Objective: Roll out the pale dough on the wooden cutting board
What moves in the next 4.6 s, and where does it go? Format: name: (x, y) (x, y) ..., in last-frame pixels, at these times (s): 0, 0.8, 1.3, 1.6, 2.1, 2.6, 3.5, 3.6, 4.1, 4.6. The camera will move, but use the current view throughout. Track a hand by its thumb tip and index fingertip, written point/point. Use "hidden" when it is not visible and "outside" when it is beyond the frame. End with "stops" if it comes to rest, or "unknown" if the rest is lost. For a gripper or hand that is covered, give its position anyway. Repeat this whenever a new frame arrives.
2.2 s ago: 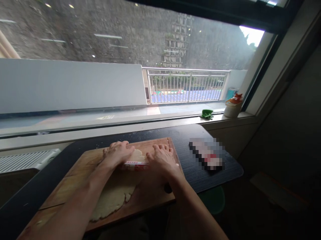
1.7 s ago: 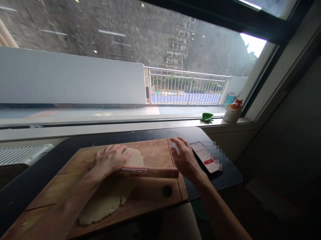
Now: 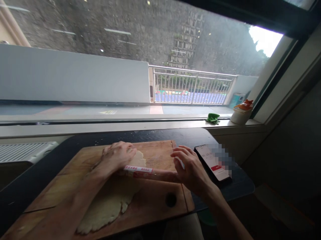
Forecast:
wooden rolling pin with red and white label: (141, 172) (141, 169) (135, 179) (141, 169) (136, 174) (142, 169) (142, 169) (143, 168) (136, 178) (144, 168)
left hand: (135, 148)/(132, 147) (132, 149)/(131, 148) (128, 161)/(125, 154) (135, 148)/(131, 145) (130, 155)/(127, 152) (133, 147)/(130, 146) (131, 148)/(128, 147) (132, 147)/(130, 147) (124, 157)/(122, 156) (132, 146)/(129, 147)
right hand: (177, 160)/(171, 157) (160, 156)/(162, 150) (153, 177)/(157, 169) (160, 159)/(162, 157) (159, 168)/(161, 159) (161, 158)/(162, 152) (160, 158)/(162, 154) (161, 157)/(162, 153) (158, 169)/(160, 166) (161, 157)/(162, 152)

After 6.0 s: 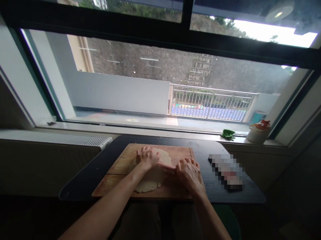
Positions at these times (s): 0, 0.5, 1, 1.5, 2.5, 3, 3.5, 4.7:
wooden rolling pin with red and white label: (165, 167) (168, 163) (165, 167) (168, 162) (170, 162) (165, 166) (169, 160) (169, 159)
left hand: (159, 152)/(155, 152) (162, 146)/(159, 145) (159, 151)/(156, 151) (162, 146)/(159, 145) (163, 144)/(160, 143) (159, 151)/(156, 151) (161, 145)/(158, 145) (162, 141)/(160, 142)
right hand: (181, 163)/(180, 166) (183, 157)/(182, 155) (181, 162)/(181, 165) (183, 156)/(182, 154) (184, 155)/(183, 154) (182, 161)/(181, 161) (184, 152)/(184, 151) (182, 151)/(182, 151)

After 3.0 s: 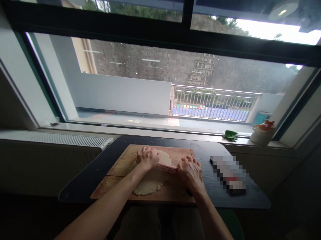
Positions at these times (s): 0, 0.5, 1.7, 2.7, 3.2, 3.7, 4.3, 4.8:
wooden rolling pin with red and white label: (166, 167) (170, 162) (170, 160) (171, 159) (166, 162) (169, 161) (164, 163) (161, 167)
left hand: (159, 152)/(156, 152) (161, 146)/(158, 146) (163, 142)/(160, 142) (164, 144)/(161, 142) (161, 149)/(158, 148) unknown
right hand: (182, 162)/(182, 162) (185, 153)/(184, 152) (183, 152)/(183, 153) (183, 153)/(183, 152) (180, 158)/(180, 159) (181, 156)/(181, 156) (175, 164)/(174, 166) (169, 180)/(169, 168)

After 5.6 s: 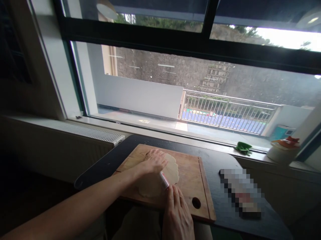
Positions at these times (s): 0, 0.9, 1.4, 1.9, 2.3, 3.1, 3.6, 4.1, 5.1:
wooden rolling pin with red and white label: (163, 178) (164, 184) (169, 179) (165, 179) (167, 180) (163, 178) (173, 171) (158, 177) (151, 164)
left hand: (168, 161)/(167, 156) (171, 162)/(169, 158) (179, 157)/(174, 156) (172, 158)/(170, 158) (173, 155)/(169, 158) (161, 161)/(161, 163) (175, 150)/(170, 151) (148, 171)/(149, 172) (139, 160)/(137, 165)
right hand: (176, 208)/(171, 186) (170, 216)/(166, 191) (178, 205)/(176, 188) (174, 210)/(171, 190) (175, 203)/(174, 188) (177, 200)/(175, 188) (190, 179)/(186, 180) (176, 174)/(176, 174) (165, 155)/(166, 154)

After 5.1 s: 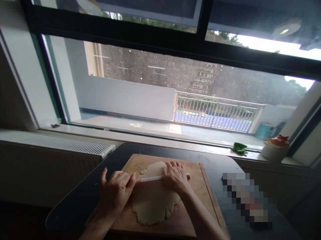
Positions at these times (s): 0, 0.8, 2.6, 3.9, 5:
wooden rolling pin with red and white label: (150, 179) (150, 175) (155, 167) (156, 165) (156, 165)
right hand: (166, 166)/(166, 164) (164, 159)/(166, 158) (169, 154)/(169, 154) (169, 151)/(167, 152) (170, 152)/(170, 154)

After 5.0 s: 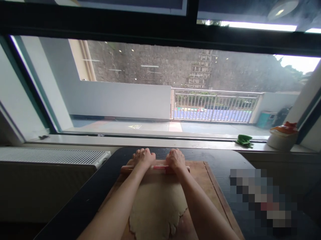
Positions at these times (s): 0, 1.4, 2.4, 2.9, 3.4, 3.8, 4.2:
left hand: (152, 154)/(150, 155) (154, 158)/(150, 158) (153, 155)/(150, 155) (151, 161)/(147, 162) (152, 154)/(149, 154) (152, 158)/(149, 159) (152, 159)/(148, 160)
right hand: (171, 154)/(171, 155) (171, 157)/(172, 157) (172, 155)/(172, 155) (172, 162)/(172, 164) (172, 154)/(173, 154) (172, 158)/(173, 159) (172, 160)/(173, 160)

